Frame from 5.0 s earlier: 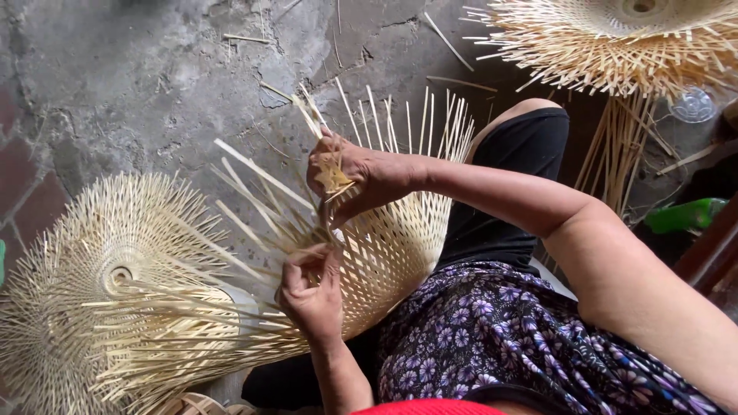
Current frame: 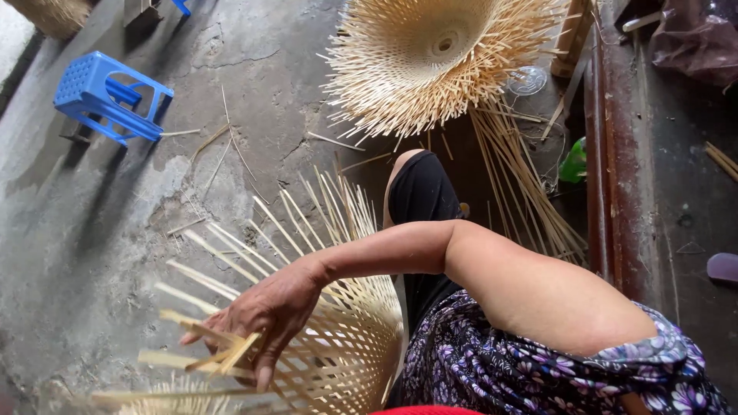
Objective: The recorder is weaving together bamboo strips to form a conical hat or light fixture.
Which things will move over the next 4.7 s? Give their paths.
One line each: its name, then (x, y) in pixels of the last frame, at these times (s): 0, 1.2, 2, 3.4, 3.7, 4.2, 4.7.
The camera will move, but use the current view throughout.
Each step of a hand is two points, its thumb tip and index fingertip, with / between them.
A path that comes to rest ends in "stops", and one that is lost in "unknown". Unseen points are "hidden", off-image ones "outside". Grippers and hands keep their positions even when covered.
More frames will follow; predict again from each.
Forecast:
partly woven bamboo cone: (334, 340) (307, 334) (323, 321) (313, 326) (313, 331) (293, 340) (312, 315)
left hand: (260, 389)/(231, 396) (283, 357)/(278, 366) (304, 345)/(297, 342) (291, 350)/(282, 346) (288, 348)/(279, 357) (237, 390)/(193, 405) (255, 355)/(234, 358)
right hand: (274, 381)/(260, 383) (244, 333)/(243, 319) (273, 346)/(269, 322) (267, 343)/(259, 327) (258, 337)/(266, 313) (264, 343)/(263, 323) (256, 303)/(258, 290)

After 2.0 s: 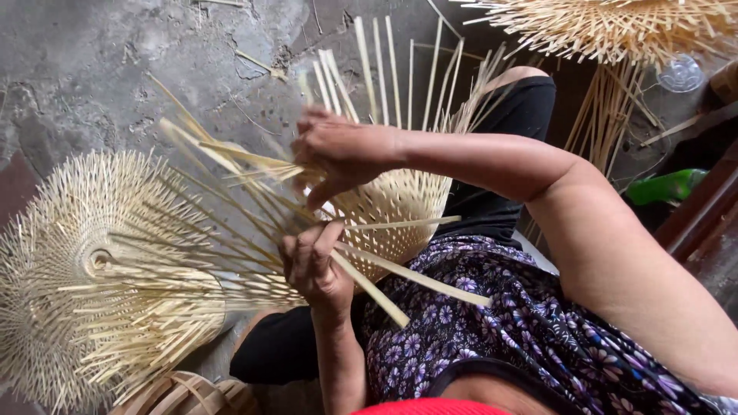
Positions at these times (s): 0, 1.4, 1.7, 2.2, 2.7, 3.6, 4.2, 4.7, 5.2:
partly woven bamboo cone: (369, 217) (358, 216) (357, 221) (351, 220) (365, 205) (379, 217) (375, 212) (375, 214) (369, 213)
left hand: (338, 229)/(340, 224) (324, 228)/(319, 220) (321, 224)/(307, 227) (272, 238)/(226, 229) (293, 214)/(271, 205) (330, 221)/(317, 231) (327, 219)/(316, 218) (329, 219)/(319, 219) (324, 238)/(302, 224)
right hand: (309, 214)/(312, 189) (309, 209)/(303, 189) (309, 198)/(322, 179) (325, 207)/(326, 186) (317, 163)/(319, 152) (321, 184)/(318, 165) (314, 194)/(313, 175) (321, 205)/(316, 183) (311, 197)/(300, 173)

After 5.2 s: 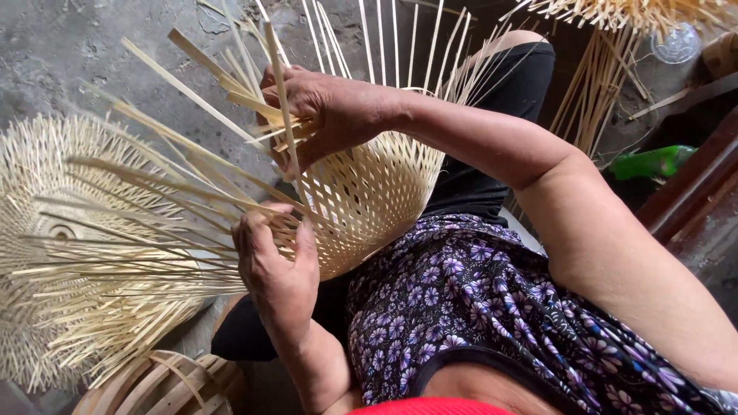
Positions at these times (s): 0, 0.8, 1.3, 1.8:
left hand: (308, 223)/(283, 209) (310, 214)/(283, 203) (301, 228)/(284, 221) (306, 206)/(292, 200)
right hand: (292, 180)/(279, 153) (289, 179)/(284, 157) (299, 185)/(290, 163) (301, 184)/(284, 159)

